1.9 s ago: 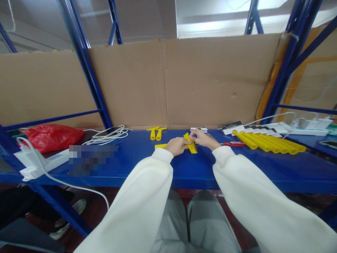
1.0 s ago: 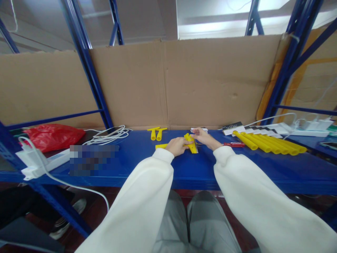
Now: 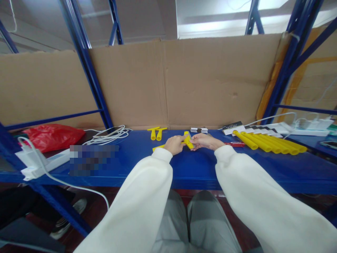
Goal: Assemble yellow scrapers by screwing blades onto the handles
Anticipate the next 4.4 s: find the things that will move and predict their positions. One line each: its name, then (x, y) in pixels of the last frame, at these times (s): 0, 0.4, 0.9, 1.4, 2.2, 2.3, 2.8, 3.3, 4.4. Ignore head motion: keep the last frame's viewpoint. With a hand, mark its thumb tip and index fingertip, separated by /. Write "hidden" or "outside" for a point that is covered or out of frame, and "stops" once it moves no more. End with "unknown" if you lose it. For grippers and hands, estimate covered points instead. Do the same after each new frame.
yellow T-shaped scraper handle: (176, 145) (173, 144) (171, 135) (172, 142) (175, 152) stops
left hand: (184, 144)/(188, 136) (181, 142)/(185, 136) (180, 127)/(182, 126) (174, 122)/(171, 127) (183, 141)/(183, 141) (183, 140)/(183, 141) (183, 141)/(184, 141) (184, 141)/(182, 141) (188, 141)/(186, 141)
right hand: (186, 142)/(190, 142) (185, 141)/(189, 142) (208, 136)/(204, 134) (207, 138)/(202, 136) (208, 138)/(207, 136) (204, 136)/(202, 135) (193, 140)/(192, 142) (193, 143)/(191, 145) (186, 140)/(188, 139)

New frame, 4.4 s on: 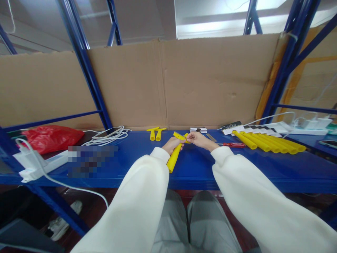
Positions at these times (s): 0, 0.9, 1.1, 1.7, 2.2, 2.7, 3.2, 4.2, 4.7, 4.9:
red-handled screwdriver: (225, 145) (225, 145) (225, 145) (225, 145) (222, 144) (221, 143) (211, 138) (210, 140) (208, 136) (208, 135)
left hand: (187, 141)/(185, 141) (187, 140)/(186, 140) (188, 139)/(187, 139) (187, 140)/(185, 141) (178, 139)/(178, 141) (177, 142)/(178, 143) (176, 139)/(178, 140) (177, 140)/(180, 140) (177, 142)/(178, 143) (176, 142)/(177, 143)
right hand: (186, 140)/(188, 139) (186, 139)/(188, 137) (185, 138)/(189, 139) (184, 139)/(189, 139) (211, 136)/(214, 138) (220, 147)/(222, 145) (210, 140)/(213, 139) (209, 142)/(211, 140) (208, 138)/(209, 136) (208, 136)/(208, 135)

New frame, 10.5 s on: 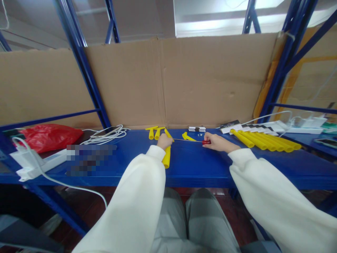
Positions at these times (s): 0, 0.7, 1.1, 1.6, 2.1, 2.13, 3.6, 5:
yellow T-shaped scraper handle: (168, 149) (171, 148) (171, 147) (171, 147) (171, 147) (171, 147) (171, 146) (169, 142)
left hand: (170, 140)/(171, 141) (178, 143)/(177, 141) (178, 147)/(178, 141) (176, 146)/(178, 141) (177, 146)/(178, 141) (177, 146)/(178, 141) (176, 145)/(179, 137) (174, 139)/(174, 133)

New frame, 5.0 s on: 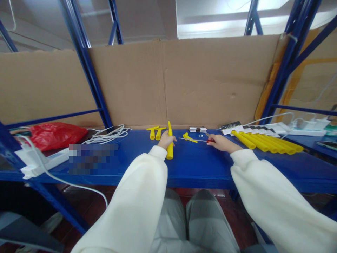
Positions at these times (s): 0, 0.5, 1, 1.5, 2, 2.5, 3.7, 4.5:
left hand: (174, 140)/(175, 133) (173, 131)/(171, 123) (178, 141)/(184, 135) (174, 143)/(181, 137) (176, 144)/(185, 138) stops
right hand: (207, 142)/(207, 143) (207, 144)/(207, 145) (210, 139)/(206, 139) (200, 132)/(196, 132) (204, 136)/(198, 136) (202, 137)/(198, 138) (196, 133)/(193, 135) (186, 136)/(186, 138)

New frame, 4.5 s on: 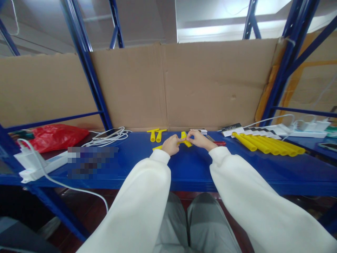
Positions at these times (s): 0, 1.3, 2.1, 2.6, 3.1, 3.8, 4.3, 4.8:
left hand: (177, 145)/(185, 139) (178, 145)/(185, 139) (178, 146)/(185, 140) (177, 145)/(185, 139) (178, 144)/(184, 138) (178, 141)/(186, 133) (178, 135)/(173, 126) (182, 140)/(177, 132)
right hand: (187, 138)/(187, 140) (187, 140)/(187, 142) (187, 141)/(186, 143) (186, 138)/(187, 137) (187, 140)/(187, 137) (199, 133)/(196, 133) (205, 139)/(199, 139) (204, 139)/(199, 140)

